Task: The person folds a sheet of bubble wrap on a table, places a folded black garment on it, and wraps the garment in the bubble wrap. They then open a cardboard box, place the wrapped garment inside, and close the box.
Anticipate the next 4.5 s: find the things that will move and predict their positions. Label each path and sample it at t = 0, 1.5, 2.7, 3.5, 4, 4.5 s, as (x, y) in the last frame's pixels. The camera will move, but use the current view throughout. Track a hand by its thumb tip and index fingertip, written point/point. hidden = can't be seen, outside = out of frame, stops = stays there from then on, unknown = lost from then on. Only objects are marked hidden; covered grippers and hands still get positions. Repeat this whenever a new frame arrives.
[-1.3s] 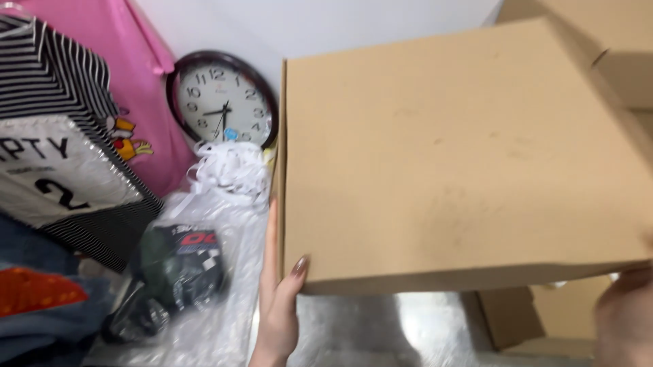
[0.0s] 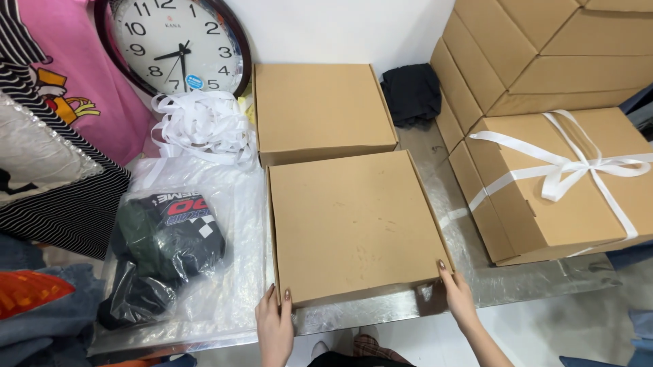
brown cardboard box with smudged lid: (352, 226) (358, 211) (355, 212) (358, 213) (350, 211) (347, 212)
left hand: (286, 293)/(276, 286) (296, 278)/(273, 291) (244, 284)/(242, 287) (241, 272)/(233, 279) (232, 253)/(213, 254) (367, 268)/(372, 240)
right hand: (442, 264)/(438, 278) (495, 237)/(492, 223) (517, 237)/(494, 222) (522, 225)/(500, 215) (502, 220)/(487, 213) (495, 220)/(484, 216)

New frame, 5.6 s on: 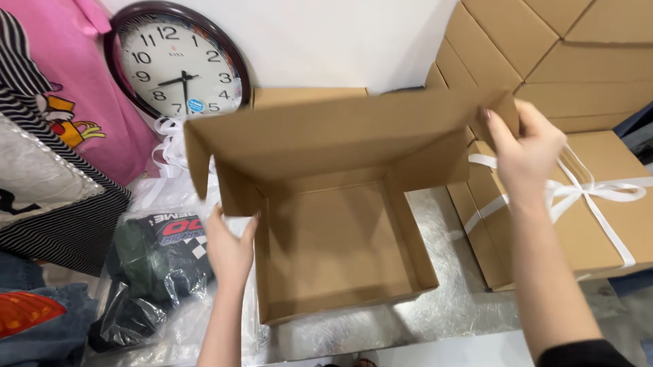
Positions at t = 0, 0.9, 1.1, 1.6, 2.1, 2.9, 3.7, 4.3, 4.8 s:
brown cardboard box with smudged lid: (337, 209) (336, 181) (338, 179) (327, 175) stops
dark printed garment in clear plastic: (158, 270) (158, 270) (158, 270) (158, 270) (158, 270) (156, 279) (170, 285) (182, 291) (338, 243)
left hand: (255, 216)/(221, 205) (251, 152)/(238, 147) (267, 165)/(240, 151) (229, 220)/(215, 212) (161, 345)/(146, 360) (141, 331)/(161, 340) (153, 336)/(156, 336) (146, 356)/(143, 348) (292, 246)/(287, 246)
right hand: (489, 113)/(495, 112) (410, 154)/(414, 156) (410, 150)/(416, 149) (404, 169)/(429, 146) (209, 223)/(201, 218) (148, 228)/(171, 215) (156, 232)/(173, 233) (187, 229)/(194, 230) (381, 212)/(382, 216)

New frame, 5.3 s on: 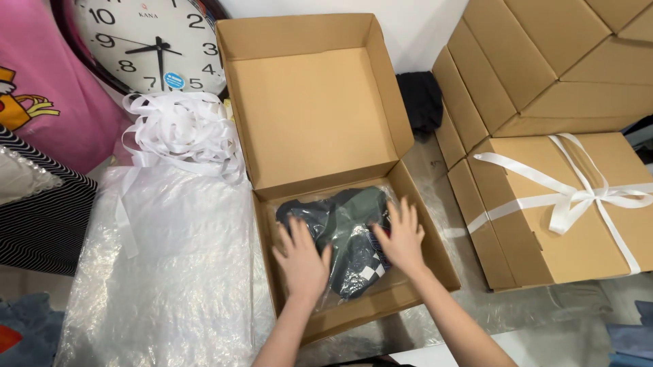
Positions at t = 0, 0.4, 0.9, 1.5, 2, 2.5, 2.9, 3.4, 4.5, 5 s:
brown cardboard box with smudged lid: (326, 178) (326, 178) (326, 178) (324, 173) (338, 150) (342, 174) (362, 237) (363, 273) (366, 269) (401, 245)
left hand: (330, 246)/(302, 223) (334, 245)/(314, 222) (335, 242)/(313, 224) (239, 144)/(230, 158) (241, 133)/(243, 142) (249, 185)/(247, 174) (249, 256)/(238, 231) outside/(239, 335) outside/(277, 338) (264, 292)/(253, 244)
right hand: (374, 225)/(387, 202) (358, 231)/(373, 207) (367, 232)/(374, 205) (384, 104)/(391, 105) (437, 109)/(429, 125) (435, 155)/(427, 155) (459, 210)/(452, 219) (484, 302)/(501, 264) (484, 310)/(478, 281) (557, 218)/(526, 194)

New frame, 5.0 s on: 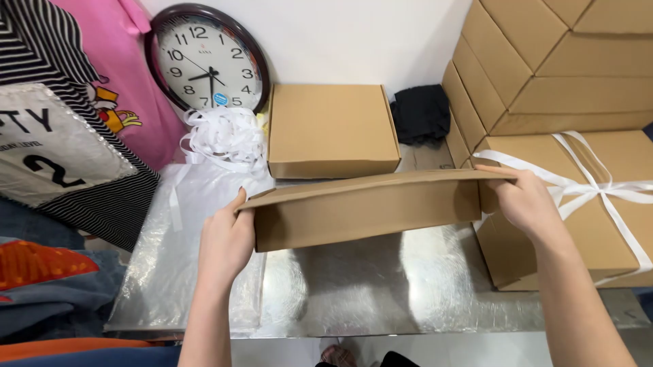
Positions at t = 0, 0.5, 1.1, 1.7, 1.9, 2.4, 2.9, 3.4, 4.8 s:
brown cardboard box with smudged lid: (367, 207) (365, 180) (360, 174) (355, 228) (352, 225) (355, 224) (352, 227) (357, 232) (364, 251)
left hand: (241, 209)/(244, 188) (254, 192)/(247, 159) (276, 195)/(243, 161) (285, 267)/(265, 249) (311, 260)/(283, 241) (346, 212)/(332, 191) (309, 258)/(283, 239) (297, 266)/(292, 261) (291, 297)/(293, 288)
right hand: (497, 181)/(477, 165) (477, 167)/(466, 135) (459, 169)/(476, 129) (448, 256)/(461, 233) (420, 254)/(441, 232) (360, 214)/(370, 191) (404, 248)/(441, 221) (431, 262)/(434, 256) (478, 274)/(465, 265)

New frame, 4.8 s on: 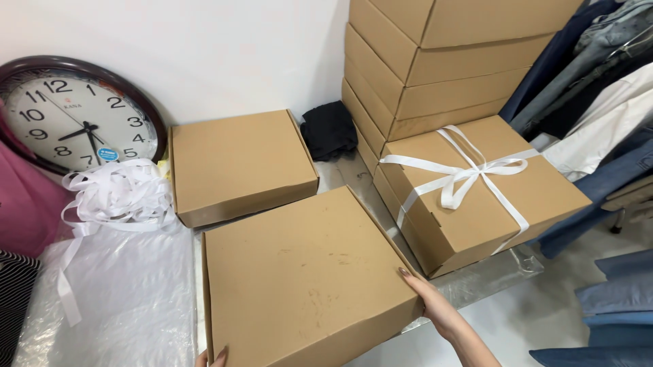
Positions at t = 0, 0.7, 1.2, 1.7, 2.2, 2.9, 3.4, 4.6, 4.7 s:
brown cardboard box with smudged lid: (301, 280) (315, 270) (322, 266) (271, 190) (233, 154) (229, 138) (229, 140) stops
left hand: (236, 355)/(237, 344) (243, 361)/(250, 326) (243, 321)/(236, 317) (169, 243)/(172, 227) (150, 173)/(150, 179) (157, 159)/(153, 165) (185, 198)/(147, 159) (208, 198)/(178, 170) (211, 201)/(180, 172)
right hand: (405, 274)/(395, 266) (409, 262)/(402, 259) (415, 258)/(407, 253) (369, 196)/(366, 188) (296, 149)/(311, 158) (294, 139)/(304, 144) (288, 179)/(300, 139) (267, 178)/(276, 152) (268, 179)/(276, 153)

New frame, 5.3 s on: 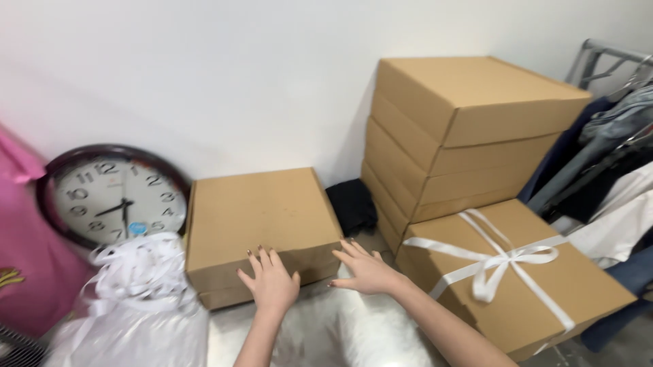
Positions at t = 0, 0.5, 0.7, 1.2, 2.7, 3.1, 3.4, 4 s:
clear plastic bag: (133, 342) (133, 342) (133, 342) (133, 342) outside outside outside outside
left hand: (297, 275)/(271, 252) (413, 234)/(386, 219) (410, 244)/(384, 231) (339, 276)/(328, 272) outside outside outside outside
right hand: (331, 283)/(335, 250) (459, 230)/(453, 204) (451, 240)/(443, 215) (387, 275)/(377, 251) outside outside outside (203, 352)/(198, 365)

